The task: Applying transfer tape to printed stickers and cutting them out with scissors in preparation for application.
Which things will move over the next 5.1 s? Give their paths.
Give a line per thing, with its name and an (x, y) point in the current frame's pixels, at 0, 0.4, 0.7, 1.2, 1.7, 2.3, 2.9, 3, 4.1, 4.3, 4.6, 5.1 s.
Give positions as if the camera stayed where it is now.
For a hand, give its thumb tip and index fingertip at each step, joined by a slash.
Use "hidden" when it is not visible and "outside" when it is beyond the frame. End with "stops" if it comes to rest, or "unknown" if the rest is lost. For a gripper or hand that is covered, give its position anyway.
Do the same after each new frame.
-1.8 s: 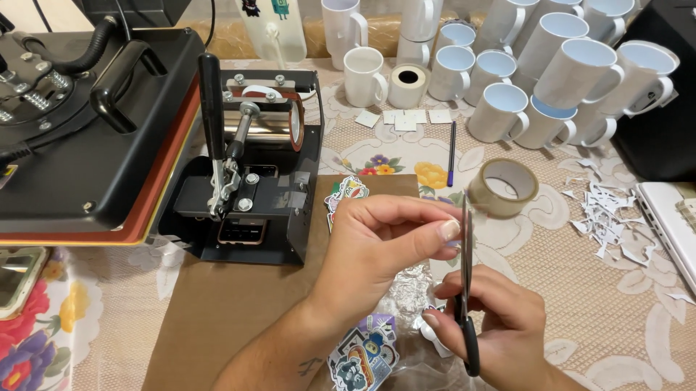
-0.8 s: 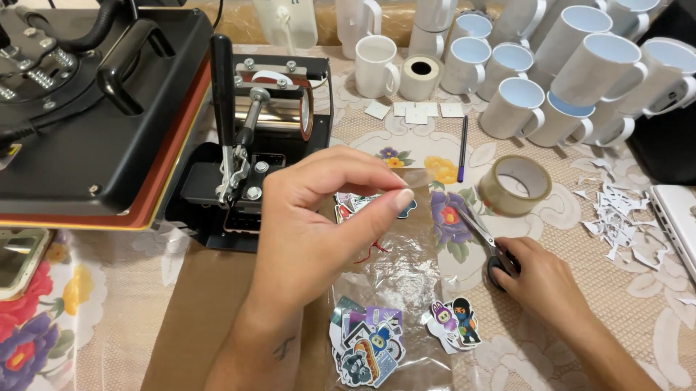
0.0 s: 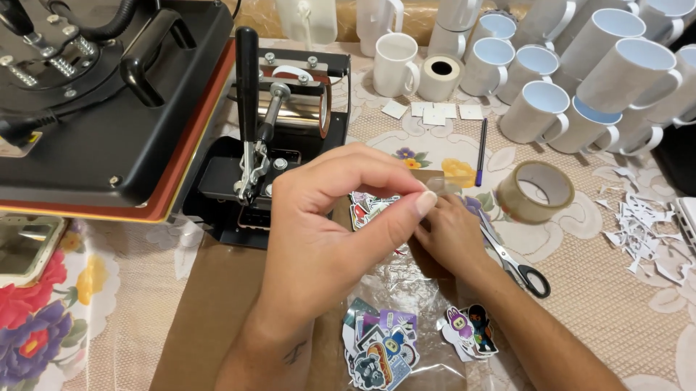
red heart sticker: hidden hidden hidden hidden (425, 183) (481, 207) (483, 210) (483, 209) (486, 208) (488, 207) (485, 203) (479, 207)
small clear tape piece: (432, 186) (429, 188) (427, 189) (433, 190) (430, 183) (477, 216) (480, 211) (479, 208) (485, 209) (489, 208) (488, 206) hidden
left hand: (424, 198)/(423, 196) (424, 195)/(417, 196) (421, 195)/(414, 196) (428, 197)/(423, 195) (425, 192)/(423, 188) (479, 230)/(471, 230) (479, 222)/(469, 225) (480, 218)/(469, 221) (486, 220)/(475, 223) (493, 215)/(477, 218) (496, 212)/(468, 210) (469, 200)/(478, 182)
right hand: (410, 218)/(416, 209) (412, 208)/(421, 212) (418, 198)/(435, 209) (411, 207)/(415, 196) (431, 190)/(428, 196) (512, 216)/(493, 205) (510, 216)/(498, 209) (511, 216)/(497, 208) (515, 215)/(500, 209) (516, 221)/(502, 213) (508, 220)/(500, 213) (511, 210)/(498, 201)

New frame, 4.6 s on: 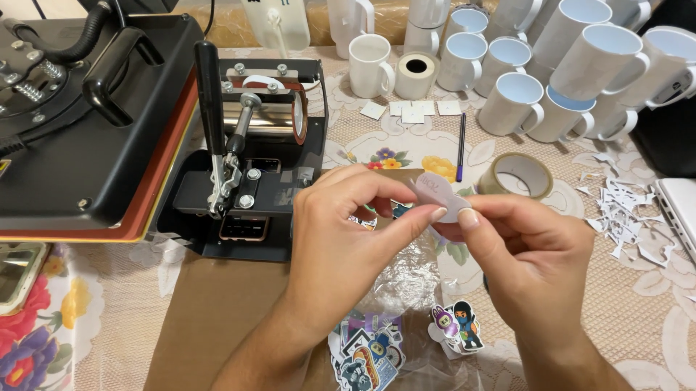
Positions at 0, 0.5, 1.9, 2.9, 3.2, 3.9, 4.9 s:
red heart sticker: (442, 199) (437, 203) (413, 325) (423, 329) stops
left hand: (442, 208)/(415, 207) (415, 198)/(427, 178) (307, 199)/(292, 169) (279, 203)/(274, 205) (268, 198)/(274, 204) (285, 201)/(278, 208) (312, 243)/(315, 218)
right hand: (461, 214)/(454, 207) (465, 203)/(454, 195) (422, 371)/(410, 319) (502, 275)/(500, 264) (502, 276)/(501, 264) (501, 277)/(500, 265) (485, 296)/(484, 281)

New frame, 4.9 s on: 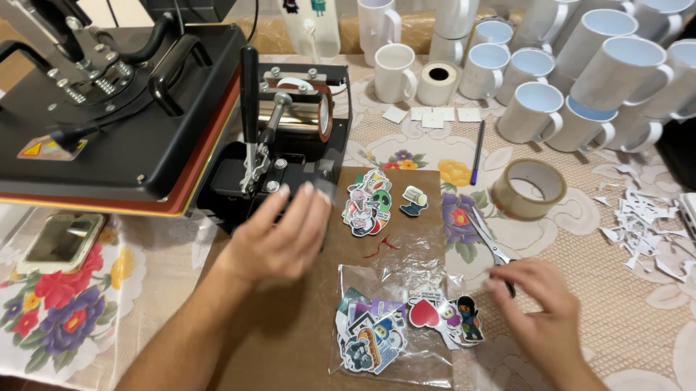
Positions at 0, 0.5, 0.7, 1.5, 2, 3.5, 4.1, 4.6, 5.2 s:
black-handled scissors: (496, 250) (496, 250) (496, 250) (496, 250) (496, 250) (503, 248) (493, 294) (499, 277) (501, 270)
clear tape strip: (318, 192) (405, 272) (406, 273) (436, 278) (436, 277) (466, 237) (477, 232) (482, 236) (483, 235)
left hand: (325, 220)/(329, 200) (389, 281)/(395, 268) (385, 276)/(395, 268) (410, 275)/(410, 265) (411, 272)/(410, 259) (455, 244)/(457, 235) (456, 232)/(450, 236) stops
right hand: (485, 290)/(486, 275) (430, 278)/(417, 271) (427, 274)/(423, 279) (464, 283)/(461, 298) (464, 284)/(463, 298) (498, 278)/(517, 233) (456, 327)/(476, 301) (458, 311)/(480, 291) (460, 298)/(481, 291)

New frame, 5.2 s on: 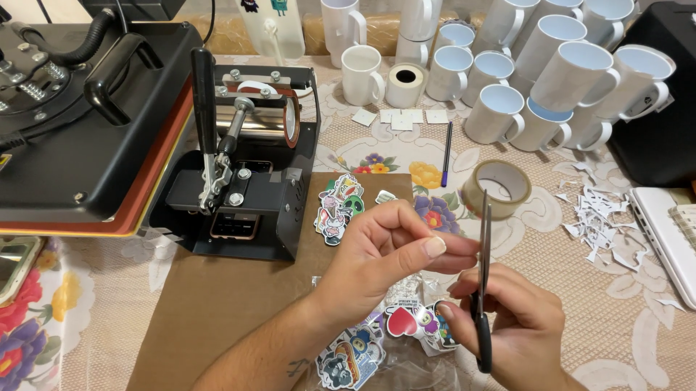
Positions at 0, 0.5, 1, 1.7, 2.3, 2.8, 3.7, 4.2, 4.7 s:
black-handled scissors: (482, 288) (482, 282) (484, 263) (477, 283) (481, 247) (460, 251) stops
dark game controller sticker: (383, 215) (383, 215) (383, 215) (383, 215) (383, 215) (383, 215) (408, 201) (409, 209) (418, 213)
clear tape strip: (459, 244) (458, 241) (417, 220) (413, 124) (423, 147) (354, 112) (344, 105) (373, 120) (371, 119)
left hand: (438, 244)/(429, 248) (435, 242)/(429, 245) (408, 222)/(344, 137) (418, 232)/(403, 140) (436, 228)/(419, 173) (395, 219)/(341, 123) (384, 218)/(376, 207) (407, 229)/(369, 132) (408, 220)/(367, 128)
right hand: (437, 305)/(458, 297) (441, 295)/(459, 292) (500, 253)/(489, 248) (486, 267)/(473, 259) (469, 275)/(482, 246) (394, 230)/(409, 233) (404, 197)/(405, 192) (444, 220)/(441, 224) (448, 224)/(439, 233)

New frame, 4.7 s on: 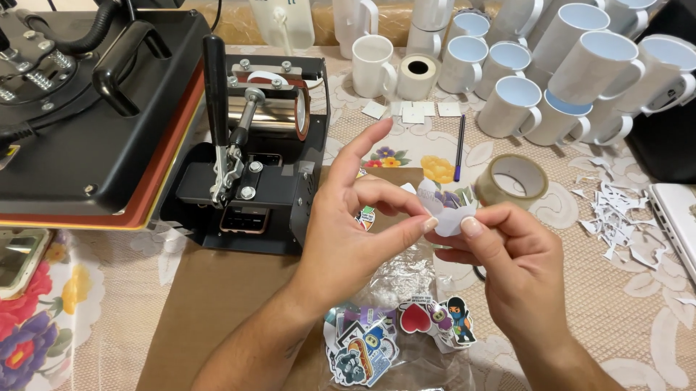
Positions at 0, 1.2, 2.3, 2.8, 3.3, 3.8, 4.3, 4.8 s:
black-handled scissors: (478, 266) (478, 266) (483, 239) (492, 237) (477, 309) (478, 304) (479, 304) (494, 283)
dark game controller sticker: (446, 212) (449, 222) (412, 304) stops
clear tape strip: (394, 111) (390, 111) (429, 226) (427, 223) (453, 228) (459, 236) (460, 236) (422, 156)
left hand: (433, 219)/(389, 121) (427, 224)/(387, 126) (424, 232)/(422, 231) (423, 231)/(421, 227) (438, 239)/(444, 233) (445, 241)/(453, 234) (443, 239)/(454, 235) (421, 225)/(418, 168)
right hand: (470, 223)/(460, 231) (453, 243)/(469, 221) (500, 267)/(498, 239) (483, 268)/(487, 234) (428, 349)/(452, 321) (426, 341)/(452, 326) (429, 333)/(455, 325) (466, 276)/(484, 287)

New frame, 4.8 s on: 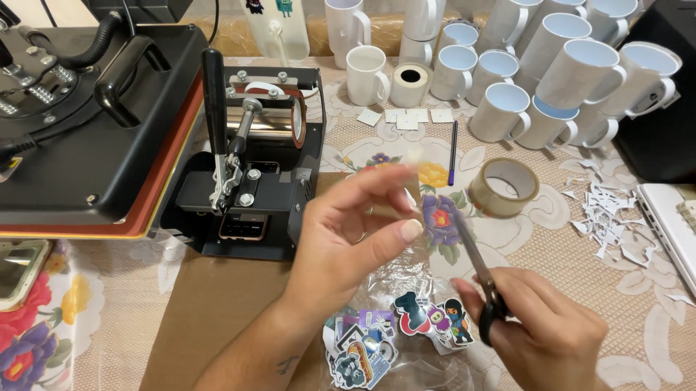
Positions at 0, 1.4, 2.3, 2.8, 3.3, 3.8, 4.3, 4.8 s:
black-handled scissors: (485, 282) (469, 253) (462, 257) stops
cream rounded sticker: (403, 199) (403, 199) (399, 164) (410, 189) (417, 195) (418, 199) (415, 209) (423, 279)
clear tape strip: (414, 163) (397, 123) (369, 116) (370, 119) (374, 118) (371, 119) (366, 106) (379, 171)
left hand: (415, 228)/(411, 175) (411, 216)/(384, 140) (402, 226)/(386, 177) (407, 209)/(393, 193) (415, 212)/(398, 202) (425, 207)/(364, 131) (401, 204)/(360, 113) (374, 184)/(375, 182)
right hand: (461, 278)/(478, 288) (473, 264)/(463, 243) (420, 167)/(415, 164) (451, 205)/(438, 197) (452, 210)/(439, 202) (448, 220)/(437, 207) (448, 225)/(450, 217) (443, 306)/(437, 301)

